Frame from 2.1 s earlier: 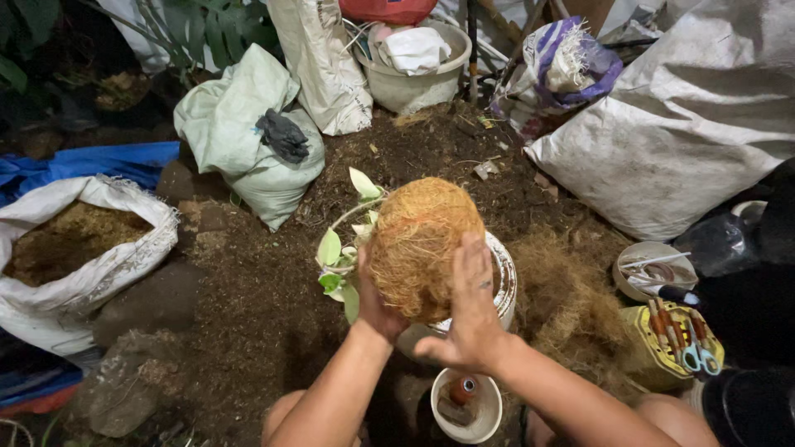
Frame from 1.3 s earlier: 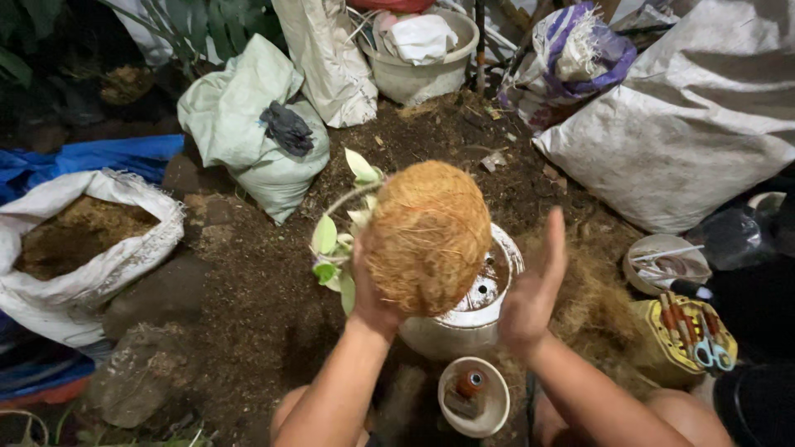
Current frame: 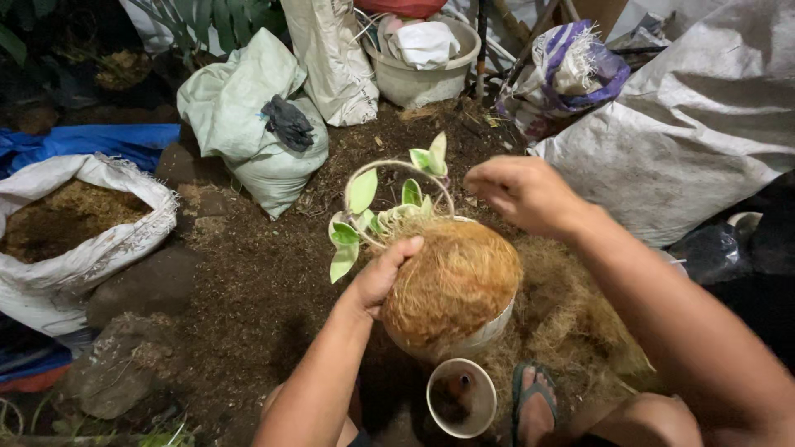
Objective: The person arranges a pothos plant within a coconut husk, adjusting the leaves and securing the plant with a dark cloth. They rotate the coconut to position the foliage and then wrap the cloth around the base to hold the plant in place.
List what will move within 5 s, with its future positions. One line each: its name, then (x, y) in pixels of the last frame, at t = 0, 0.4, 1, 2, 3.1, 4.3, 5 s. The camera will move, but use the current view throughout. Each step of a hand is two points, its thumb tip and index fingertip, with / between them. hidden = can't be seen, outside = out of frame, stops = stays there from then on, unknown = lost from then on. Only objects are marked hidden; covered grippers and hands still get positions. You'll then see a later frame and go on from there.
coconut fiber ball with variegated plant and hoop: (445, 276) (439, 266) (453, 283) (431, 252) (432, 233) (430, 245) (449, 278)
left hand: (417, 238)/(448, 242) (400, 231)/(433, 234) (444, 262)/(453, 254) (401, 225)/(421, 226) (379, 228)/(424, 219) (378, 225)/(419, 215) (433, 276)/(438, 231)
right hand: (472, 191)/(462, 184) (455, 353)/(441, 346) (502, 212)/(491, 207) (472, 370)/(453, 350) (421, 356)/(410, 346) (506, 320)/(488, 311) (552, 240)/(479, 237)

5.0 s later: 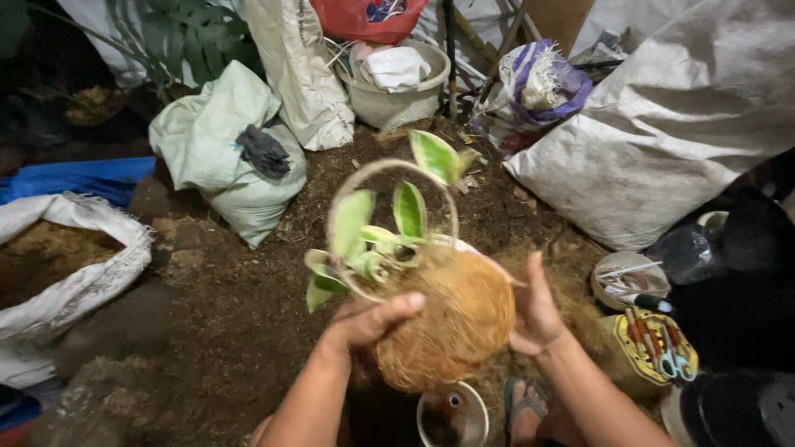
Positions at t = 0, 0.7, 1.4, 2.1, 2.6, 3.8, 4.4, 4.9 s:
coconut fiber ball with variegated plant and hoop: (437, 304) (460, 304) (466, 321) (452, 285) (461, 296) (477, 275) (451, 291) (470, 274)
left hand: (420, 305)/(424, 257) (382, 259)/(420, 263) (406, 264)/(422, 264) (382, 254)/(428, 249) (396, 259)/(405, 265) (400, 267)/(411, 234) (381, 245)/(442, 248) (383, 270)/(405, 245)
right hand: (535, 256)/(466, 259) (533, 253)/(500, 239) (506, 263)/(482, 250) (532, 255)/(486, 244) (536, 248)/(490, 251) (554, 257)/(487, 237) (547, 271)/(478, 256) (545, 262)/(513, 266)

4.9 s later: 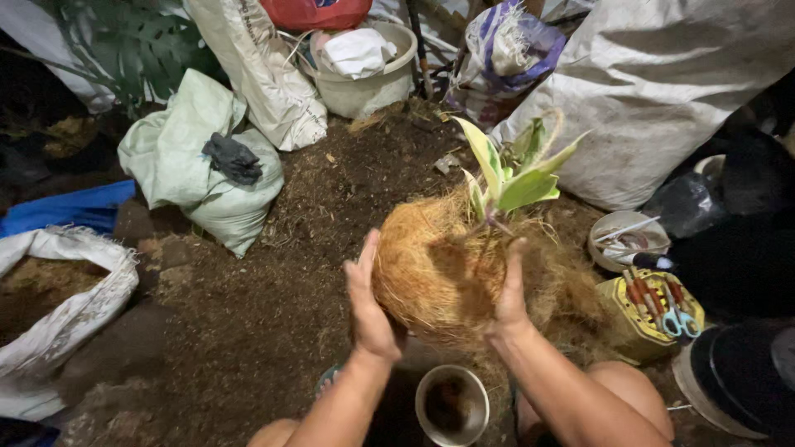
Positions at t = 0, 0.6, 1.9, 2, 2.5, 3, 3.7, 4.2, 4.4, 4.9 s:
coconut fiber ball with variegated plant and hoop: (445, 258) (439, 259) (426, 266) (424, 267) (421, 265) (416, 262) (424, 256) (433, 263) stops
left hand: (348, 264)/(376, 236) (335, 255)/(390, 233) (343, 251)/(392, 227) (345, 255)/(397, 232) (343, 256)/(398, 234) (342, 264)/(383, 233) (360, 276)/(377, 235) (379, 277)/(360, 229) (403, 280)/(362, 230) (369, 271)/(357, 241)
right hand: (519, 238)/(493, 245) (527, 246)/(468, 228) (501, 258)/(480, 213) (504, 270)/(476, 216) (449, 297)/(472, 212) (460, 283)/(468, 230) (432, 292)/(456, 256) (493, 250)/(470, 231) (484, 262)/(453, 244) (491, 247)/(480, 227)

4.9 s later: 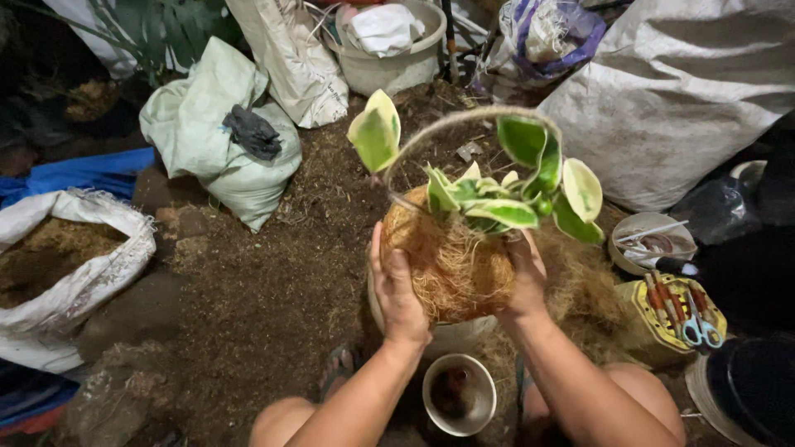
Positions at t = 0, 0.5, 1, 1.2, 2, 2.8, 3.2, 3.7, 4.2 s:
coconut fiber ball with variegated plant and hoop: (451, 248) (463, 243) (456, 253) (465, 242) (474, 278) (468, 273) (457, 257) (466, 252) (488, 272)
left hand: (389, 252)/(376, 221) (339, 244)/(387, 225) (369, 242)/(413, 219) (374, 251)/(398, 230) (389, 238)/(449, 236) (382, 240)/(446, 235) (375, 242)/(420, 230) (389, 245)/(420, 230) (412, 237)/(470, 234)
right hand: (513, 235)/(503, 215) (548, 219)/(481, 207) (561, 217)/(497, 208) (561, 236)/(508, 199) (543, 209)/(484, 208) (527, 219)/(479, 224) (568, 213)/(507, 203) (562, 229)/(512, 224) (557, 218)/(507, 213)

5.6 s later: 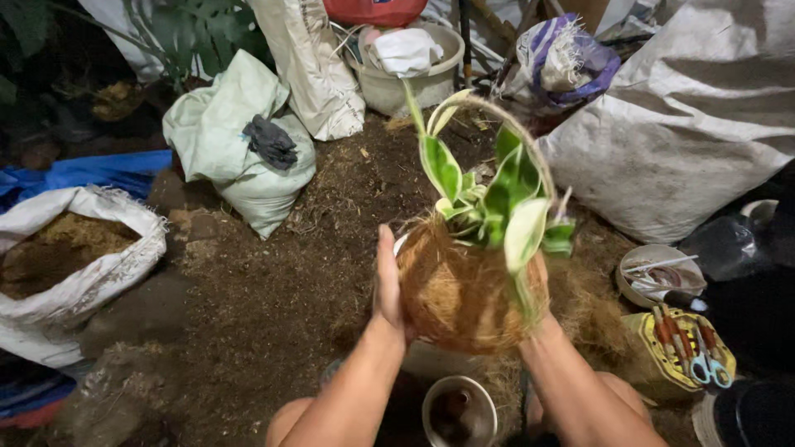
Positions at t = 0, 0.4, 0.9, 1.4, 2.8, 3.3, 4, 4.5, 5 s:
coconut fiber ball with variegated plant and hoop: (470, 273) (472, 261) (518, 259) (488, 267) (468, 270) (467, 267) (492, 259) (480, 249) (462, 268)
left hand: (378, 231)/(437, 232) (387, 245)/(438, 238) (392, 252)/(449, 239) (402, 253)/(455, 233) (395, 255)/(445, 240) (396, 252)/(447, 234) (502, 311)/(440, 224) (396, 258)/(422, 224) (388, 242)/(441, 220)
right hand: (526, 239)/(479, 226) (552, 218)/(493, 219) (587, 226)/(546, 214) (599, 230)/(549, 206) (490, 288)/(490, 250) (495, 260)/(533, 225) (544, 253)/(489, 234) (552, 260)/(515, 236) (510, 256)/(521, 221)

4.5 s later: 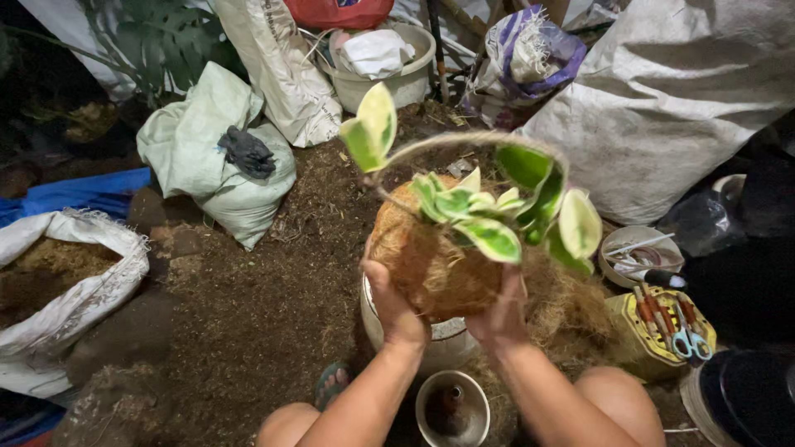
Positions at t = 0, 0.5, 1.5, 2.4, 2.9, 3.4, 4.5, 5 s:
coconut fiber ball with variegated plant and hoop: (443, 246) (427, 266) (426, 253) (466, 266) (466, 258) (462, 270) (429, 258) (438, 261)
left hand: (357, 262)/(388, 226) (351, 247)/(405, 221) (349, 238)/(399, 207) (379, 249)/(424, 234) (435, 267)/(409, 211) (419, 261)/(424, 225) (364, 244)/(404, 231) (358, 252)/(407, 235)
right hand: (512, 251)/(479, 231) (473, 251)/(482, 215) (489, 302)/(509, 214) (533, 221)/(477, 217) (528, 232)/(481, 222) (524, 253)/(489, 244) (506, 237)/(482, 205) (522, 230)/(470, 218)

